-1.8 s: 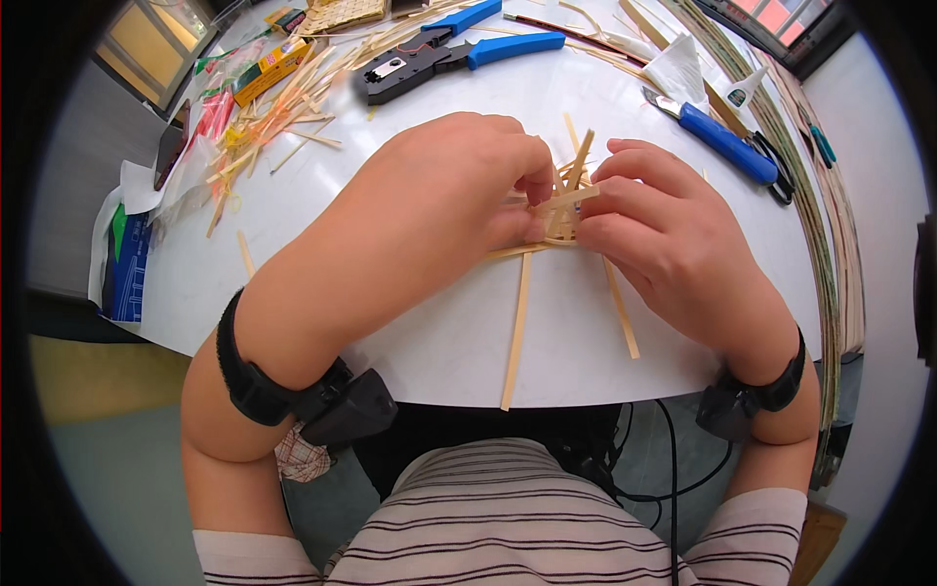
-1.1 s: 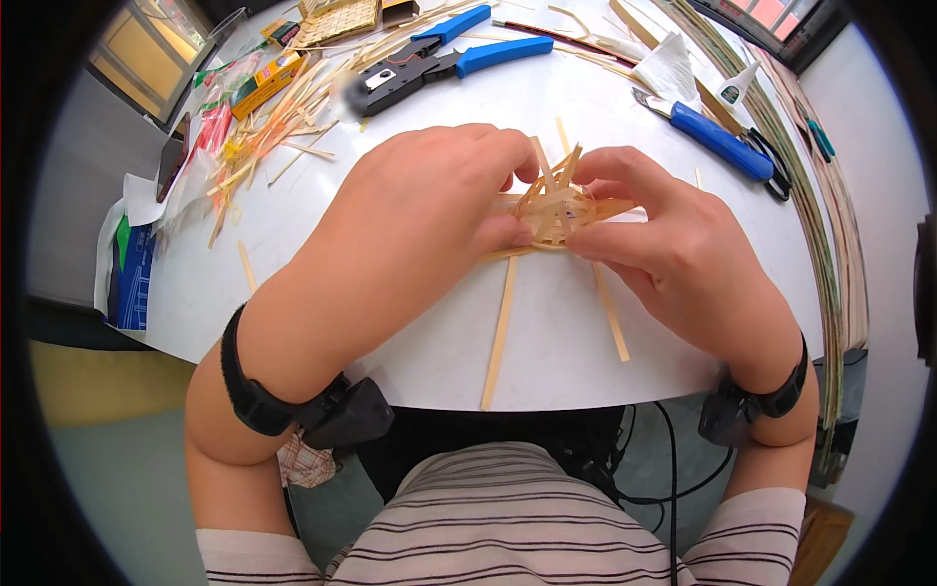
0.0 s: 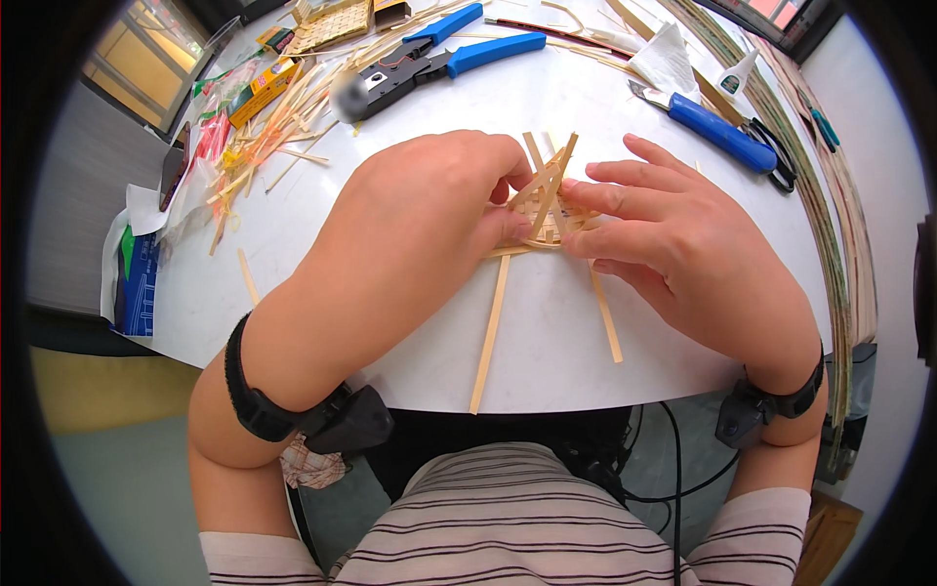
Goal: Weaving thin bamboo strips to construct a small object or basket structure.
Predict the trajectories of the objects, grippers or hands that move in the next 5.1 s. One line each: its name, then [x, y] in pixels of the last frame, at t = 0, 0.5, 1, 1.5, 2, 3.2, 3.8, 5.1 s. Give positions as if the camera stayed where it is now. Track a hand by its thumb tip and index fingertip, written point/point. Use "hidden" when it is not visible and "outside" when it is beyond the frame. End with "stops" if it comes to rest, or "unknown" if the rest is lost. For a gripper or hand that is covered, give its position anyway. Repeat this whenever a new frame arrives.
left hand: [510, 225]/[499, 196] [484, 220]/[491, 193] [486, 206]/[494, 191] [479, 170]/[463, 163] [461, 155]/[446, 141] [486, 133]/[476, 114] [499, 149]/[491, 139] [487, 166]/[463, 169]
right hand: [605, 267]/[583, 250] [609, 262]/[580, 248] [607, 249]/[589, 227] [617, 148]/[624, 132] [611, 107]/[614, 103] [607, 123]/[605, 106] [566, 120]/[558, 126] [571, 158]/[557, 161]

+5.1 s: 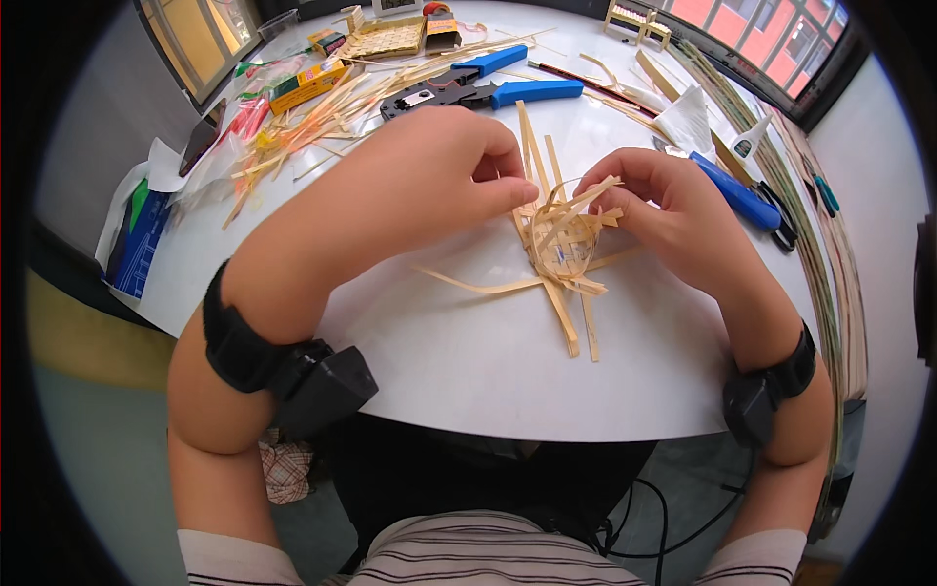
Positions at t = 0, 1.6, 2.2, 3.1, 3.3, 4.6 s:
left hand: [521, 193]/[495, 194] [471, 127]/[454, 118] [390, 382]/[394, 326] [527, 525]/[528, 513] [521, 527]/[527, 516] [498, 526]/[501, 516]
right hand: [598, 198]/[584, 200] [611, 210]/[595, 186] [788, 418]/[785, 362] [557, 521]/[536, 521] [553, 527]/[536, 527] [650, 549]/[646, 535]

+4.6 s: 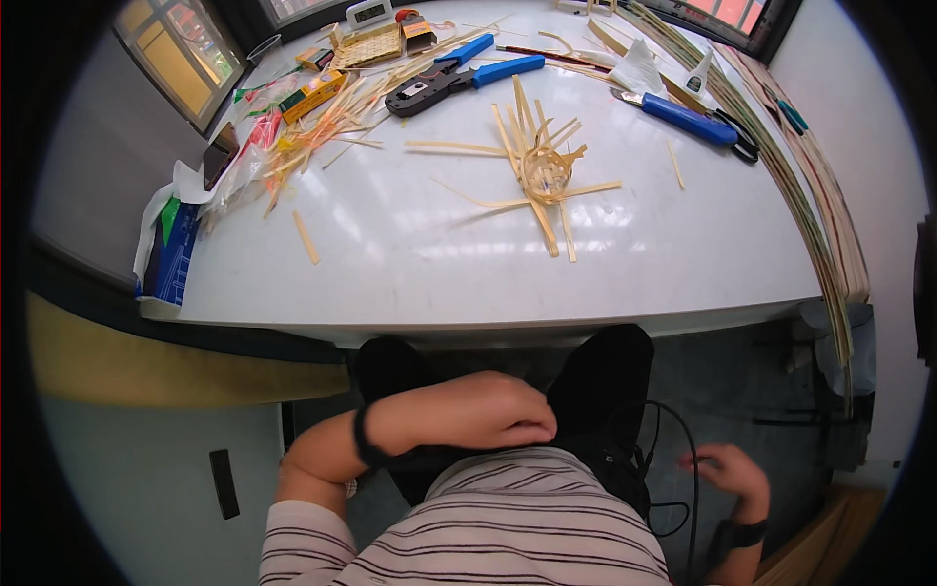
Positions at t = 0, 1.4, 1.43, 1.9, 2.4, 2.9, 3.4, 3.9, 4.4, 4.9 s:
left hand: [545, 445]/[546, 438] [513, 150]/[514, 142] [513, 151]/[515, 143] [516, 155]/[519, 145] [518, 170]/[521, 153] [521, 173]/[521, 164] [523, 164]/[519, 161] [537, 197]/[529, 163] [523, 174]/[513, 165] [520, 179]/[514, 169]
right hand: [691, 470]/[685, 457] [570, 121]/[570, 130] [571, 123]/[571, 131] [574, 132]/[571, 132] [568, 159]/[560, 155] [571, 165]/[558, 158] [569, 167]/[557, 158] [571, 170]/[557, 158] [557, 166]/[551, 161] [556, 168]/[546, 165]

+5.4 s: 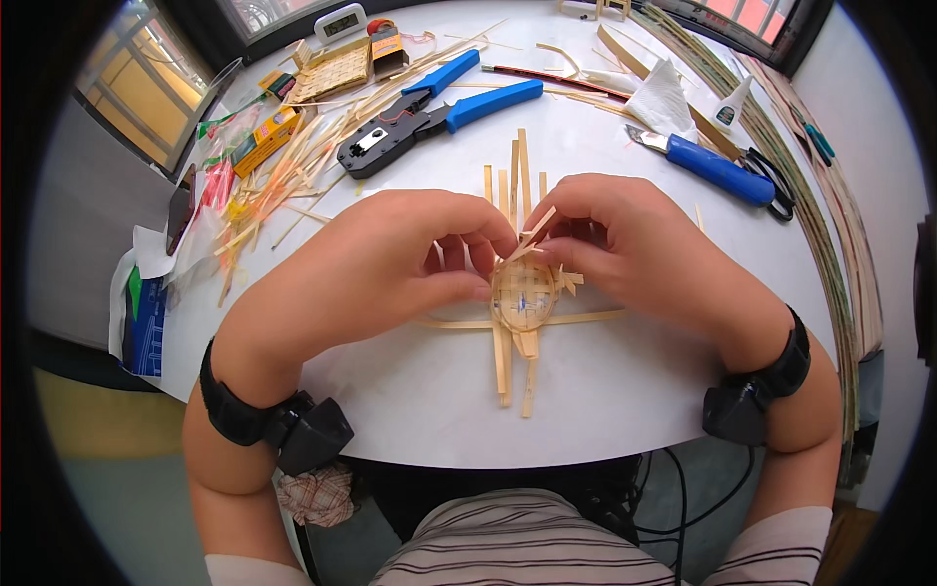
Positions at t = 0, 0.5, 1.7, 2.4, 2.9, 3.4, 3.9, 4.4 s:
left hand: [479, 292]/[503, 251] [477, 295]/[489, 267] [496, 316]/[488, 274] [488, 289]/[487, 265] [490, 288]/[491, 264] [493, 283]/[493, 263] stops
right hand: [543, 257]/[536, 243] [552, 263]/[540, 249] [554, 327]/[538, 241] [558, 308]/[546, 249] [567, 304]/[559, 245] [572, 300]/[573, 245] [569, 298]/[568, 242] [574, 297]/[559, 232]

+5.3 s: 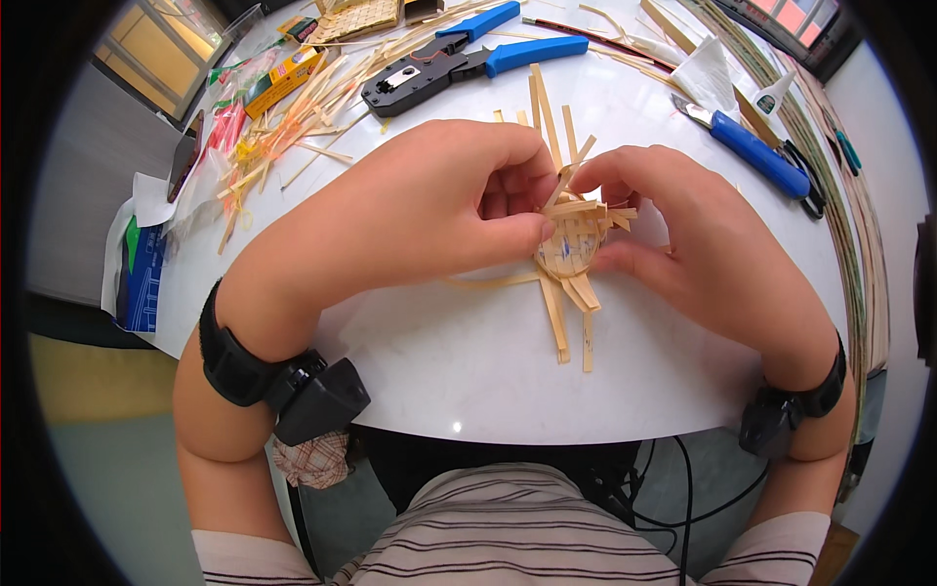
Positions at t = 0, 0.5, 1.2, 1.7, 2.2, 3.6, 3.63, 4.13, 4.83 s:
small half-woven bamboo basket: [568, 243] [573, 244] [569, 241] [566, 237] [564, 235] [577, 227] [578, 228] stops
left hand: [536, 234]/[528, 208] [539, 232]/[530, 209] [538, 231]/[529, 207] [535, 227]/[529, 205] [546, 264]/[534, 208] [566, 256]/[537, 213] [567, 255]/[538, 212] [566, 252]/[538, 218] [555, 257]/[548, 210]
right hand: [608, 263]/[592, 189] [609, 269]/[590, 194] [609, 258]/[602, 199] [603, 244]/[599, 191] [600, 243]/[604, 205] [609, 242]/[613, 213] [609, 241]/[612, 211] [615, 243]/[616, 211] [660, 212]/[647, 183]

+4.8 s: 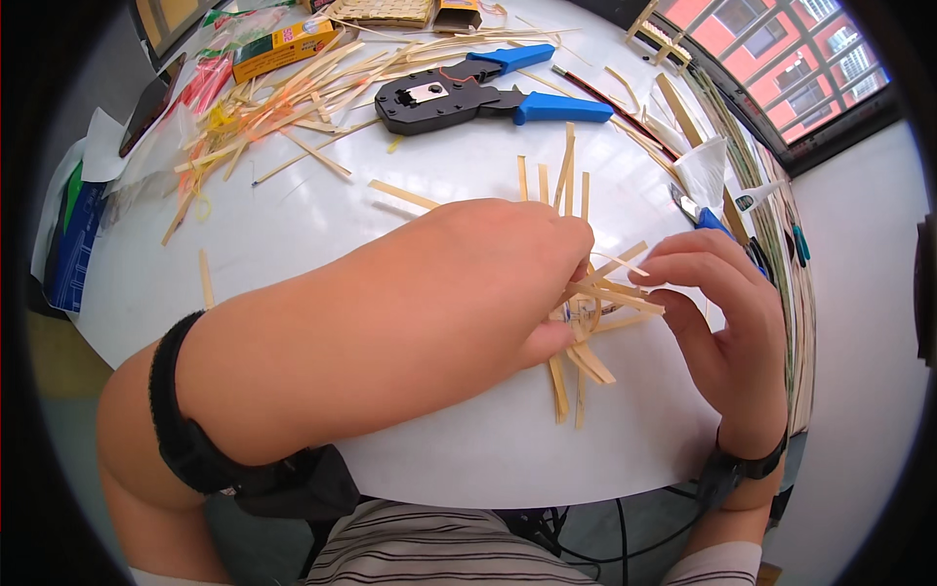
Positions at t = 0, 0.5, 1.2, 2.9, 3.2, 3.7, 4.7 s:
small half-woven bamboo basket: [583, 308] [573, 304] [566, 302] [558, 298] [560, 298] [581, 330] [564, 330]
left hand: [548, 331]/[549, 282] [543, 324]/[544, 278] [549, 328]/[543, 272] [507, 256]/[508, 217] [519, 231]/[549, 178] [521, 333]/[544, 304] [527, 351]/[539, 329]
right hand: [650, 302]/[650, 277] [597, 322]/[608, 281] [586, 320]/[607, 281] [593, 308]/[608, 258] [599, 300]/[601, 270] [631, 264]/[622, 237] [602, 359]/[590, 350]

